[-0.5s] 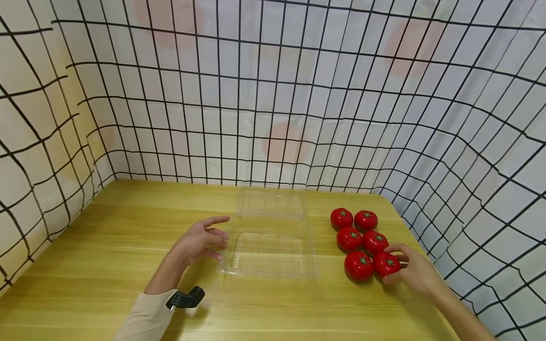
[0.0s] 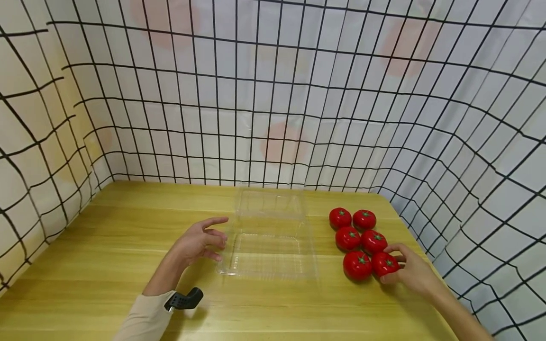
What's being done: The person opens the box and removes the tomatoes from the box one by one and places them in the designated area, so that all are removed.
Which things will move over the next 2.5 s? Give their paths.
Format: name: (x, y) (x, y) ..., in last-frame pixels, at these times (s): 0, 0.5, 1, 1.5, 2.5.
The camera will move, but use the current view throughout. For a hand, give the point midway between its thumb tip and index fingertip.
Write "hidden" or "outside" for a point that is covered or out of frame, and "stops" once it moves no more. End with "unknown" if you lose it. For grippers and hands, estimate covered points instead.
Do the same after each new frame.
left hand: (230, 230) (231, 230) (231, 230) (230, 232) (219, 211)
right hand: (385, 262) (384, 263) (385, 263) (384, 244) (345, 219)

